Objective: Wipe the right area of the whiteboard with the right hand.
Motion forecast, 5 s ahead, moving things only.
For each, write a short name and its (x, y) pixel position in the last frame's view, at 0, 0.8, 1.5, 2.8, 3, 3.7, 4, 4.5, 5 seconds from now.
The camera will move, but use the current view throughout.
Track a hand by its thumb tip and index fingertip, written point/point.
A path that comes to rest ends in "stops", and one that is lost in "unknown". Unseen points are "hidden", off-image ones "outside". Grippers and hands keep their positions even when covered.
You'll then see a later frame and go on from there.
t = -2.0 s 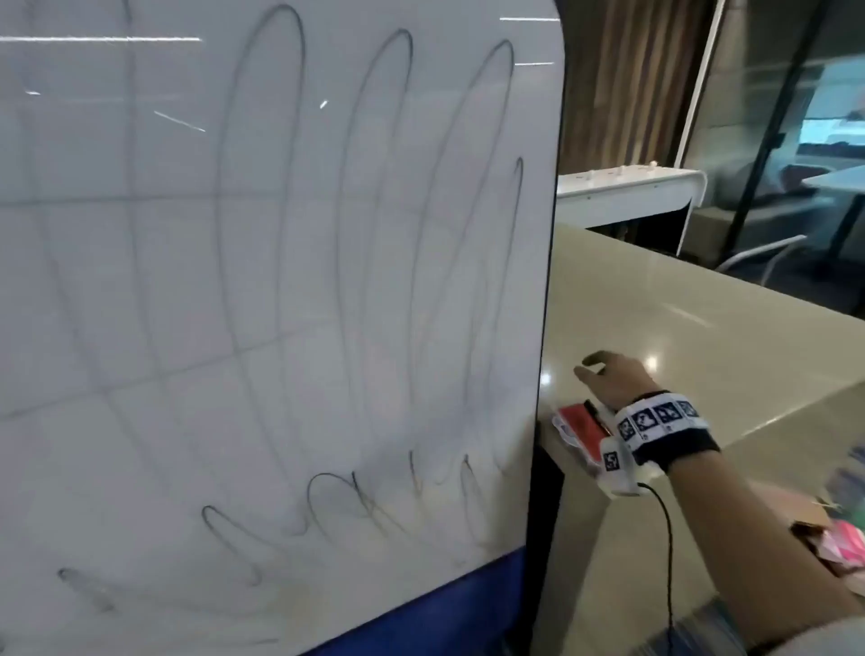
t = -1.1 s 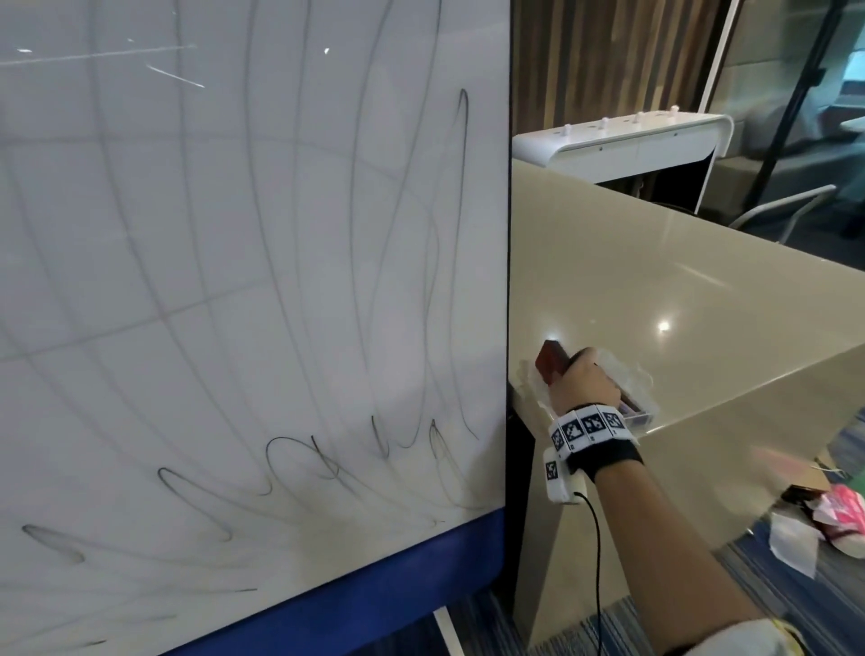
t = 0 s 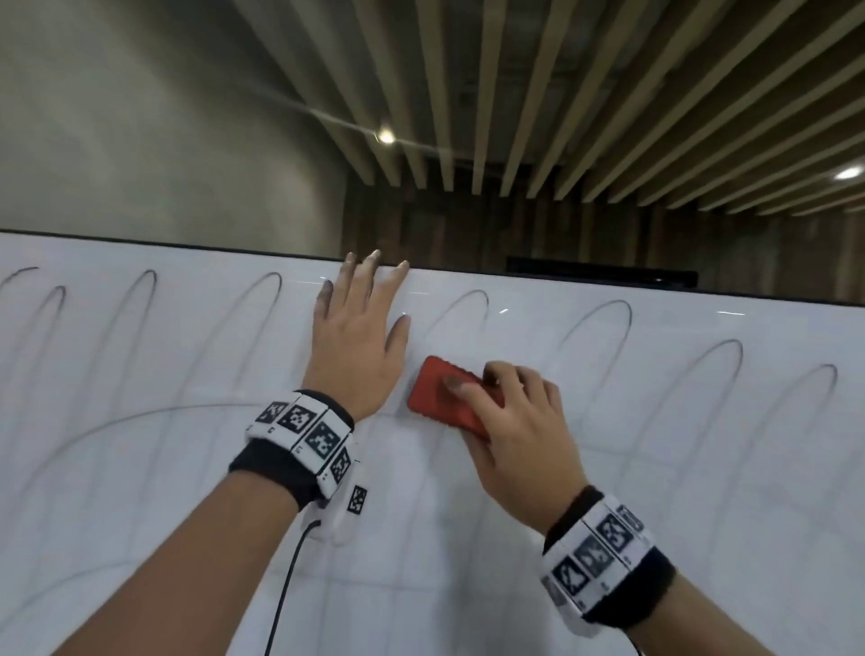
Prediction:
red whiteboard eraser: (456, 398) (499, 368) (517, 344) (488, 441) (620, 296) (575, 407) (591, 412) (670, 385) (751, 381)
left hand: (402, 317)/(400, 268) (412, 298)/(392, 261) (410, 297)/(394, 263) (398, 300)/(393, 264) (392, 296)/(397, 260) (399, 302)/(397, 261) (400, 301)/(396, 262) (423, 287)/(398, 262) (571, 327)/(578, 286)
right hand: (470, 428)/(460, 386) (514, 400)/(507, 352) (528, 373)/(519, 320) (510, 450)/(480, 416) (614, 327)/(631, 271) (568, 440)/(574, 390) (593, 440)/(597, 393) (667, 409)/(673, 371) (744, 404)/(762, 364)

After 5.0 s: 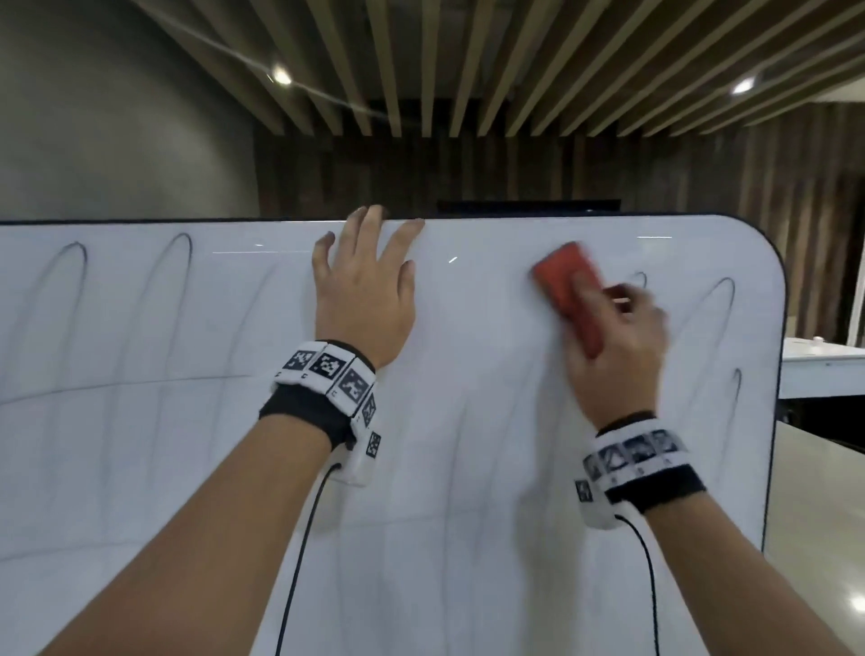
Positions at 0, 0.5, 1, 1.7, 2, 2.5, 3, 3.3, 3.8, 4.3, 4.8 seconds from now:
red whiteboard eraser: (573, 296) (703, 291) (748, 313) (524, 403) (551, 342) (420, 399) (347, 466) (331, 446) (558, 425) (617, 421) (641, 432)
left hand: (402, 265)/(408, 223) (419, 267)/(410, 224) (429, 271)/(407, 226) (433, 272)/(409, 225) (428, 282)/(408, 225) (322, 359)/(349, 316) (222, 441)/(271, 356) (235, 444)/(271, 357) (378, 418)/(347, 353) (472, 447)/(447, 384) (491, 480)/(453, 414)
right hand: (568, 318)/(581, 279) (675, 307)/(714, 270) (718, 329)/(764, 296) (535, 443)/(528, 403) (556, 383)/(548, 339) (443, 429)/(417, 397) (376, 494)/(343, 468) (359, 478)/(327, 445) (551, 462)/(564, 412) (604, 456)/(630, 408) (627, 456)/(653, 418)

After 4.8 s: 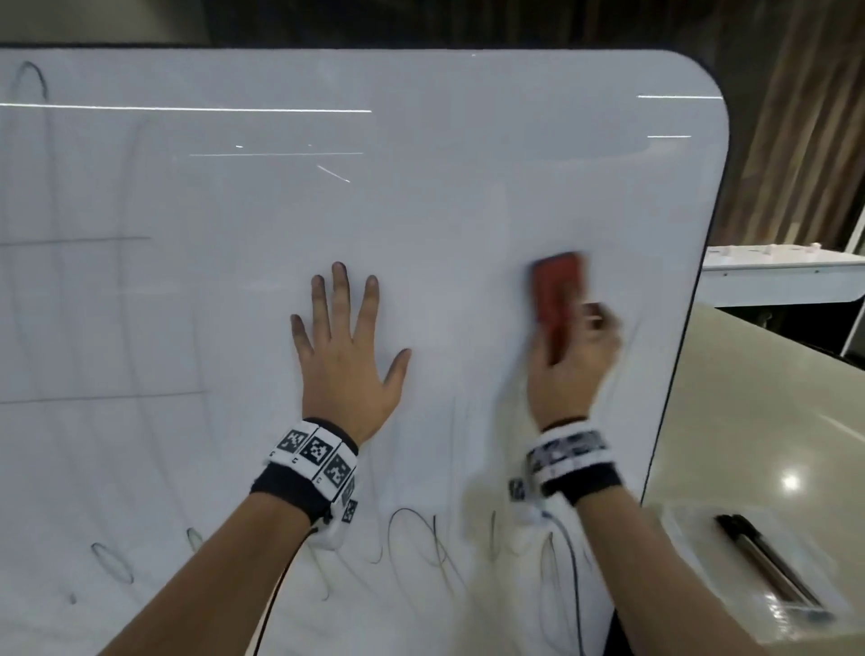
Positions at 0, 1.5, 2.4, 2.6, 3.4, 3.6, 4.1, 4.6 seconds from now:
red whiteboard eraser: (558, 304) (460, 444) (533, 409) (500, 456) (586, 458) (513, 494) (540, 506) (394, 511)
left hand: (403, 347)/(364, 282) (405, 370)/(377, 317) (405, 379)/(378, 327) (407, 384)/(381, 330) (418, 404)/(396, 352) (420, 405)/(397, 356) (420, 416)/(400, 367) (343, 460)/(382, 405)
right hand: (543, 327)/(571, 289) (479, 467)/(463, 441) (517, 428)/(543, 399) (514, 479)/(508, 447) (557, 472)/(594, 453) (512, 519)/(520, 488) (529, 526)/(551, 494) (412, 538)/(391, 510)

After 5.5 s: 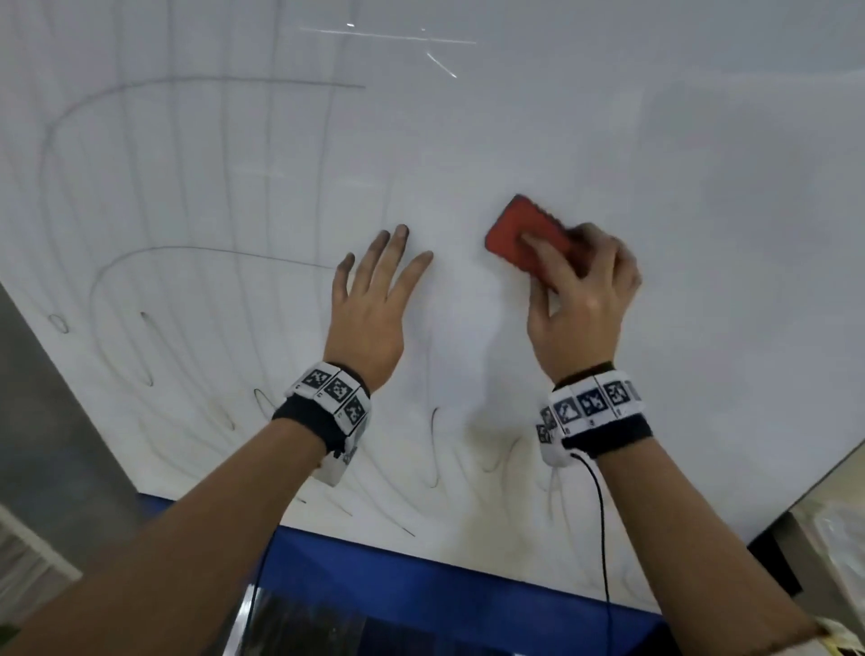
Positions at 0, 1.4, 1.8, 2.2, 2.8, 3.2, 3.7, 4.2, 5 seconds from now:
red whiteboard eraser: (538, 243) (476, 352) (448, 486) (458, 447) (489, 504) (580, 415) (680, 396) (694, 462) (606, 500)
left hand: (372, 316)/(419, 252) (400, 318)/(420, 263) (425, 328)/(418, 279) (442, 339)/(419, 289) (449, 352)/(420, 297) (467, 356)/(423, 302) (551, 396)/(563, 340) (573, 412)/(578, 356) (594, 421)/(573, 366)
right hand: (544, 275)/(531, 242) (500, 369)/(478, 356) (473, 497)/(452, 491) (483, 457)/(457, 452) (520, 529)/(494, 513) (580, 434)/(585, 413) (658, 411)/(685, 395) (667, 472)/(701, 459) (615, 523)/(613, 497)

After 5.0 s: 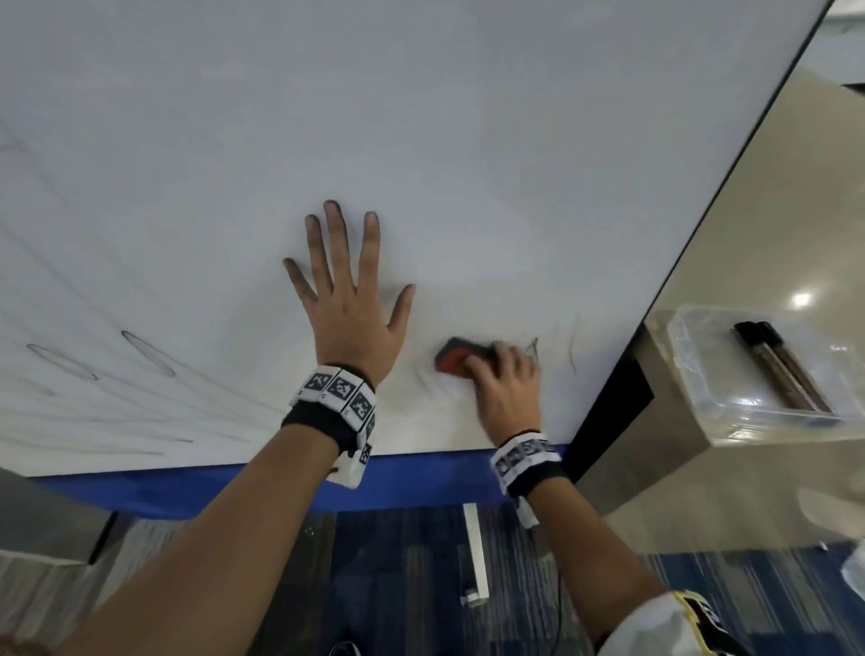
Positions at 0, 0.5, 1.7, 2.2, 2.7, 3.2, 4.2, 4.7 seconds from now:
red whiteboard eraser: (469, 361) (507, 359) (545, 386) (543, 420) (520, 417) (507, 440) (481, 445) (463, 421)
left hand: (410, 282)/(365, 221) (427, 284)/(369, 228) (430, 308)/(385, 253) (423, 318)/(388, 268) (421, 323)/(390, 280) (421, 333)/(397, 290) (410, 363)/(401, 311) (365, 353)/(355, 303)
right hand: (483, 381)/(473, 357) (503, 383)/(516, 353) (527, 391)/(550, 380) (536, 420)/(563, 422) (505, 416)/(530, 416) (493, 441)/(522, 441) (470, 444)/(471, 443) (448, 420)/(474, 421)

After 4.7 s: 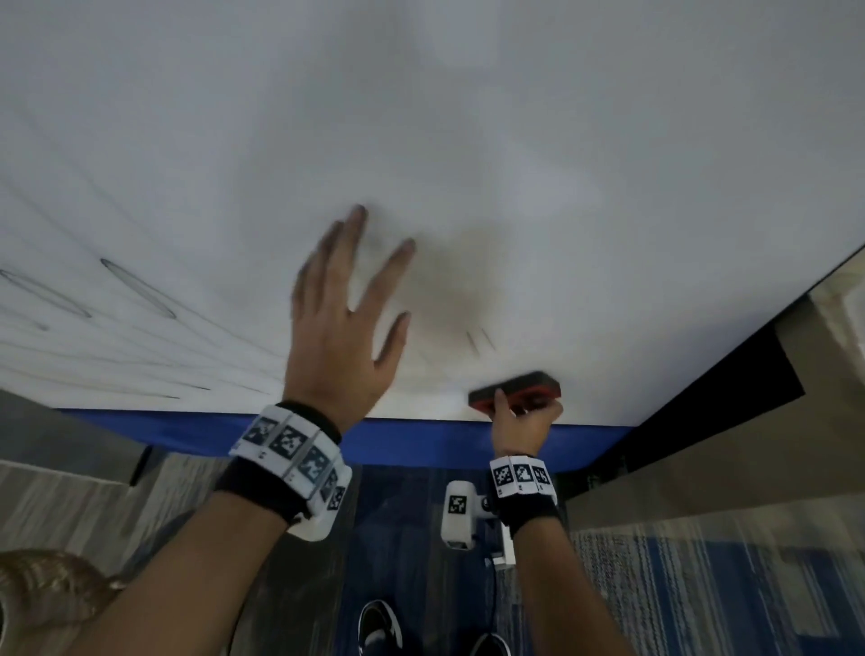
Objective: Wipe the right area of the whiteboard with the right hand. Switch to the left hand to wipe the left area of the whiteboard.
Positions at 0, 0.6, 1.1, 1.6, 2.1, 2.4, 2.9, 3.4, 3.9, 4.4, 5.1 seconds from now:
red whiteboard eraser: (515, 395) (487, 388) (415, 366) (428, 416) (336, 361) (141, 175) hidden hidden hidden hidden hidden
left hand: (407, 308)/(398, 237) (297, 251)/(226, 190) (300, 264)/(240, 211) (294, 291)/(256, 240) (221, 313)/(228, 256) outside unknown
right hand: (497, 393)/(529, 395) (464, 387)/(504, 386) (398, 366)/(432, 365) (405, 412)/(437, 420) (325, 355)/(354, 357) (138, 206)/(119, 186) unknown

